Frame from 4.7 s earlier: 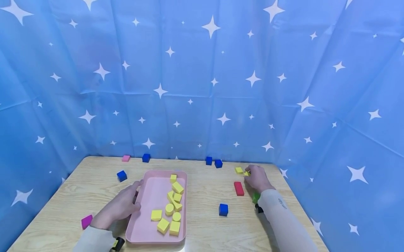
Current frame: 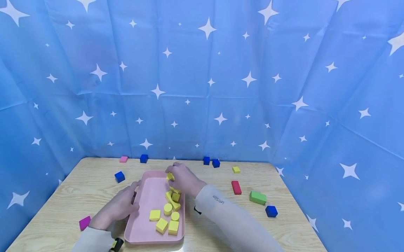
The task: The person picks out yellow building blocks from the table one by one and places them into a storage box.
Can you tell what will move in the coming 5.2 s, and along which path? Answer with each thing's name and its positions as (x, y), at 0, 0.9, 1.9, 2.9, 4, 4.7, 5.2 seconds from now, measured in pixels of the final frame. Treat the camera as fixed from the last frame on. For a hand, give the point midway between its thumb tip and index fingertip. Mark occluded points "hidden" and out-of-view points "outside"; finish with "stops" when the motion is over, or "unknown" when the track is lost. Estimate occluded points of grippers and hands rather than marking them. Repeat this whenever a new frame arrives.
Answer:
flat yellow block: (170, 176) (156, 194) stops
right hand: (172, 178) (159, 189) (173, 177) (207, 171) (233, 171) (240, 171) (239, 171)

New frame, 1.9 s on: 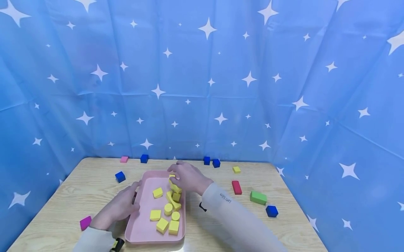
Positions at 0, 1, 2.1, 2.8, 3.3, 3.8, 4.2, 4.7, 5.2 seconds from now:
small flat yellow block: (237, 169) (237, 169) (237, 169) (237, 169) (236, 169) (234, 171) (233, 171) (230, 171) (223, 170)
right hand: (174, 177) (208, 171) (233, 170) (240, 171) (240, 171) (238, 173) (236, 174) (232, 173) (225, 171)

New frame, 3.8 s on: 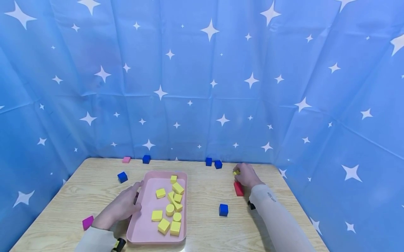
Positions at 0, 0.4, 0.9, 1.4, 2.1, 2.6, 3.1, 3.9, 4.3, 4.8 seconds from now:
small flat yellow block: (236, 172) (235, 172) (232, 172) (224, 171) (213, 171) (204, 170) (195, 171) (184, 173) (181, 174) (180, 177)
right hand: (240, 175) (238, 175) (234, 174) (227, 172) (215, 172) (206, 172) (196, 173) (182, 178) stops

